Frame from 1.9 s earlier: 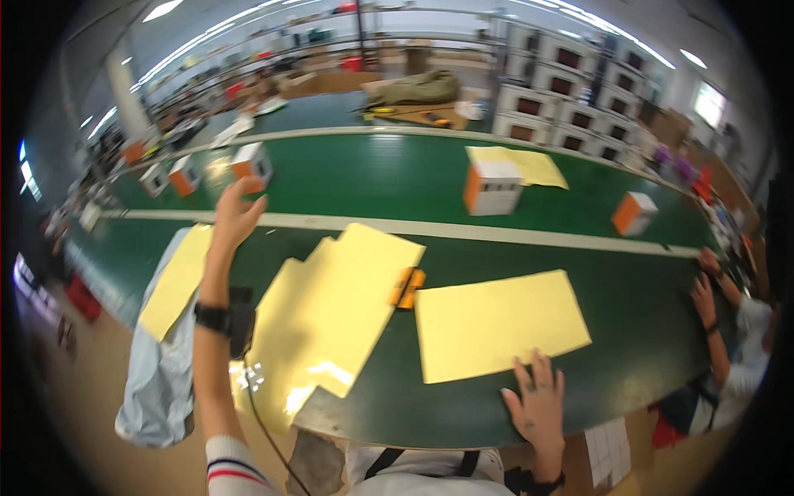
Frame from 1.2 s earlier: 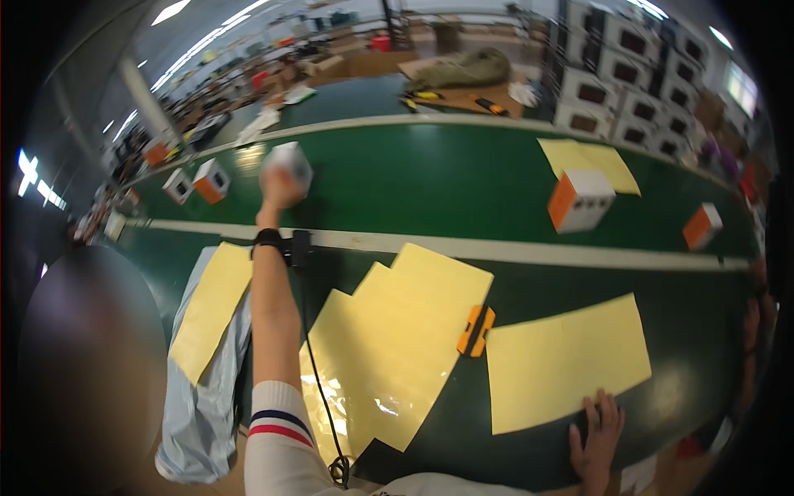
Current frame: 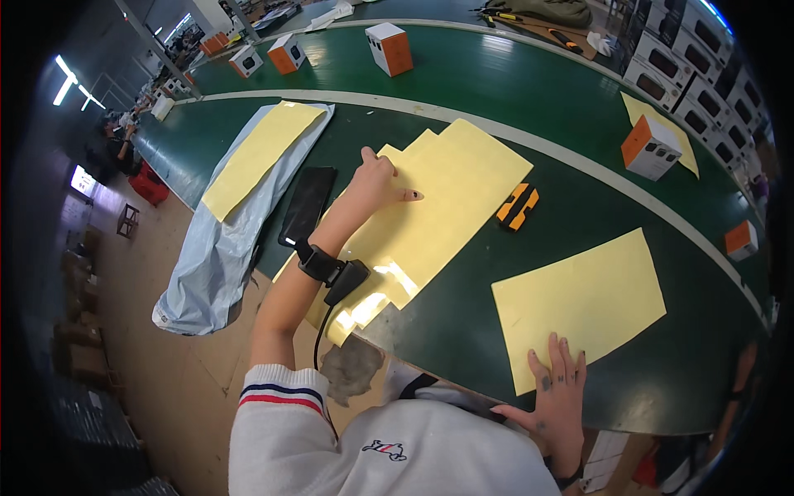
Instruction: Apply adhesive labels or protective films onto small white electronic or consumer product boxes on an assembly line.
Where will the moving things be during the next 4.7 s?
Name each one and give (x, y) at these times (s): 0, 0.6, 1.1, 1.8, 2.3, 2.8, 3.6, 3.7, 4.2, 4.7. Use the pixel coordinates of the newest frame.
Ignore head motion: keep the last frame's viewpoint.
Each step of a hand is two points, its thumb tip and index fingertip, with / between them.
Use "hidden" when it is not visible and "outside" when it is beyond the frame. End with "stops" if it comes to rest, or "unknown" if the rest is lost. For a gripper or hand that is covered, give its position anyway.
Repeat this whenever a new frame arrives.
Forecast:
yellow sticker backing sheet: (578, 304) (573, 324) (569, 328) (580, 324) (700, 308) hidden (579, 97) (594, 99) (618, 103) (618, 103)
yellow sheet of clear stickers: (434, 211) (434, 207) (431, 209) (437, 198) (433, 200) (432, 196) (435, 187) (442, 174) (529, 193) (542, 302)
left hand: (416, 202)/(388, 175) (409, 193)/(381, 165) (407, 189)/(388, 166) (405, 192)/(386, 176) (400, 188)/(382, 177) (396, 180)/(381, 174) (397, 181)/(385, 177) (395, 171)/(383, 174) (474, 196)/(478, 186) (538, 228)/(543, 207)
right hand: (499, 407)/(533, 360) (528, 409)/(527, 397) (531, 405)/(533, 410) (535, 404)/(536, 402) (716, 375)/(721, 358) unknown

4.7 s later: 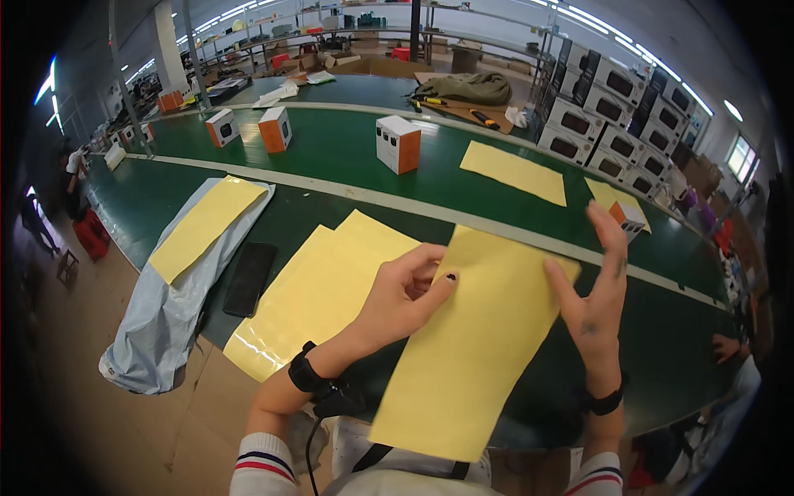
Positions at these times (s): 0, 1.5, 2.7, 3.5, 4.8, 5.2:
white and orange product box: (398, 144) (398, 144) (398, 144) (398, 144) (468, 159) (481, 164)
yellow sheet of clear stickers: (469, 341) (454, 361) (456, 352) (406, 318) stops
clear round sticker: hidden hidden (478, 275) (472, 136) (482, 148) hidden
left hand: (456, 279)/(459, 262) (449, 316)/(455, 301) (450, 304)/(452, 290) (373, 247)/(365, 239) (376, 246)/(368, 236) (379, 243)/(373, 234)
right hand: (551, 266)/(578, 224) (476, 312)/(480, 296) (498, 280)/(494, 271) (476, 138)/(478, 137) (483, 150)/(487, 148) (489, 174)/(505, 146)

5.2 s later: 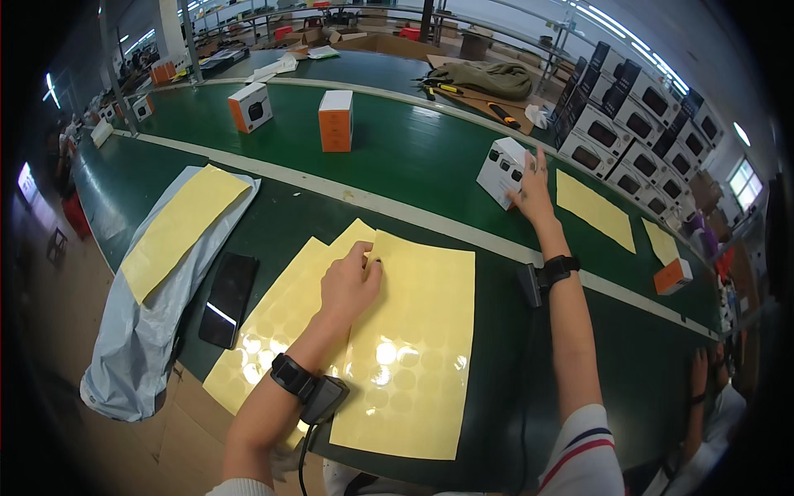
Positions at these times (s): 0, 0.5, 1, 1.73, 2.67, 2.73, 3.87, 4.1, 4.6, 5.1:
white and orange product box: (502, 172) (561, 200) stops
yellow sheet of clear stickers: (409, 347) (433, 352) (433, 347) (427, 384) (428, 392) (428, 392) (419, 351) stops
clear round sticker: hidden hidden hidden hidden hidden hidden (421, 132) (416, 102) (418, 112) (429, 120)
left hand: (377, 262)/(370, 250) (406, 276)/(413, 265) (423, 293)/(426, 282) (435, 321)/(425, 314) (438, 324)/(428, 320) (437, 325)/(428, 318) (406, 280)/(400, 282) (412, 284)/(404, 282) stops
right hand: (506, 182)/(529, 152) (491, 259)/(501, 254) (492, 267)/(500, 249) (461, 319)/(462, 306) (462, 316)/(459, 307) (463, 315)/(459, 306) (428, 138)/(428, 141) (419, 106)/(422, 104) (420, 115)/(425, 113) (431, 131)/(436, 122)

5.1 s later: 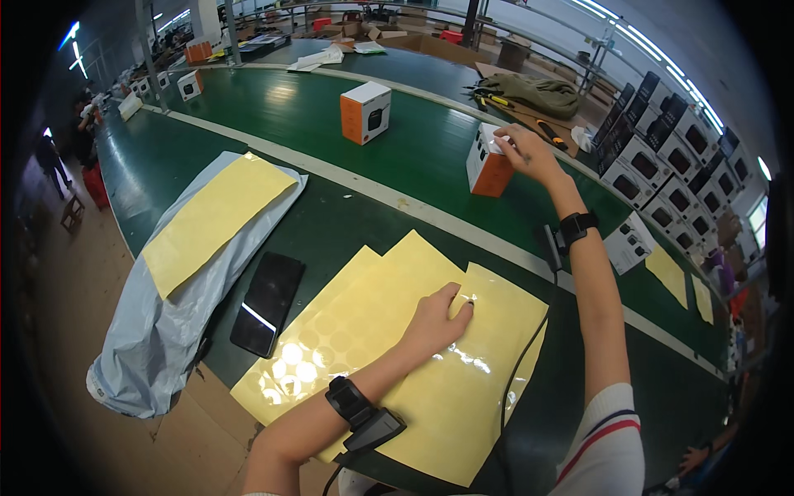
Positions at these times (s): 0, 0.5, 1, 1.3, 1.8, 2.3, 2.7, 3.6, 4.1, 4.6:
yellow sheet of clear stickers: (469, 372) (466, 375) (465, 370) (491, 372) (509, 374) (509, 358) (494, 379) (487, 393) (469, 364) (473, 358)
clear round sticker: hidden hidden hidden hidden hidden hidden hidden (512, 325) (540, 267) (463, 116)
left hand: (470, 305)/(462, 296) (472, 306)/(461, 300) (478, 302)/(479, 288) (488, 315)/(494, 296) (495, 331)/(500, 311) (493, 325)/(493, 315) (490, 331)/(470, 337) (488, 338)/(482, 332) (463, 307)/(447, 288) (469, 306)/(452, 287)
right hand: (496, 148)/(501, 139) (490, 179)/(489, 153) (527, 217)/(518, 206) (555, 291)/(560, 296) (576, 287)/(570, 280) (576, 275)/(579, 267) (511, 332)/(514, 327) (525, 334)/(529, 325) (557, 277)/(553, 271) (468, 121)/(469, 120)

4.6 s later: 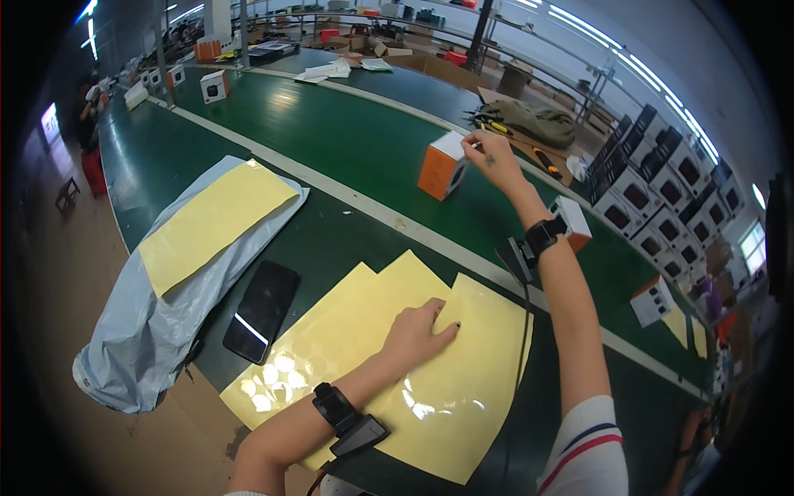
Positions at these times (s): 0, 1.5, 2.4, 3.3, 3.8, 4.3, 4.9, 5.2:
yellow sheet of clear stickers: (459, 376) (461, 373) (448, 366) (516, 348) (486, 414) (474, 425) stops
left hand: (457, 326)/(441, 307) (455, 326)/(437, 307) (450, 312)/(445, 295) (484, 358)/(489, 337) (493, 384)/(483, 382) (489, 388)/(473, 391) (492, 396)/(470, 398) (490, 391)/(473, 393)
right hand: (466, 147)/(468, 145) (461, 179)/(469, 158) (501, 358)/(510, 300) (580, 330)/(606, 290) (516, 385)/(525, 378) (511, 391)/(516, 386) (518, 402)/(513, 389) (518, 398)/(522, 389)

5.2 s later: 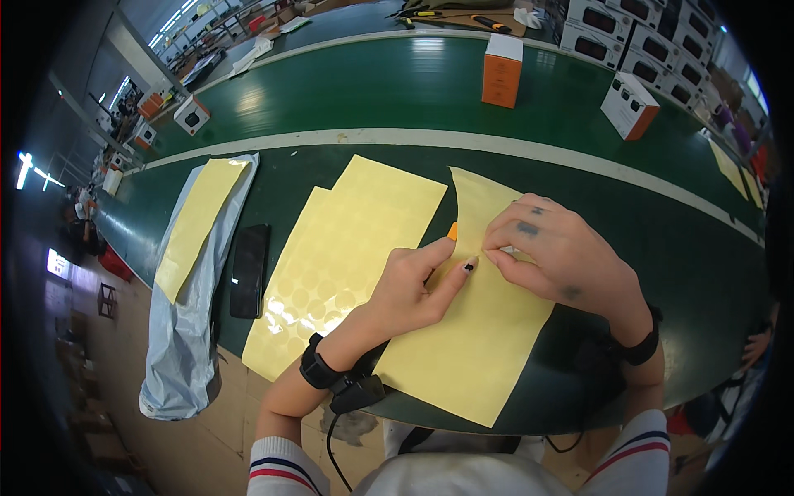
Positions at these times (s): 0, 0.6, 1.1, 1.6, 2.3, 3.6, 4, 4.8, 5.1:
yellow sheet of clear stickers: (466, 312) (472, 313) (473, 314) (470, 286) (476, 268) (476, 268) (476, 268) hidden hidden
clear round sticker: hidden hidden (480, 248) (501, 199) (497, 179) (510, 167) (511, 167) hidden hidden
left hand: (468, 266)/(449, 274) (467, 270)/(455, 272) (469, 267)/(451, 274) (449, 243)/(438, 209) unknown
right hand: (497, 266)/(500, 253) (505, 276)/(499, 259) (500, 252)/(503, 243) (521, 188)/(511, 193) (531, 176)/(520, 180) (529, 172)/(517, 178) (530, 172)/(518, 177) (532, 177)/(526, 178) (523, 169)/(517, 172)

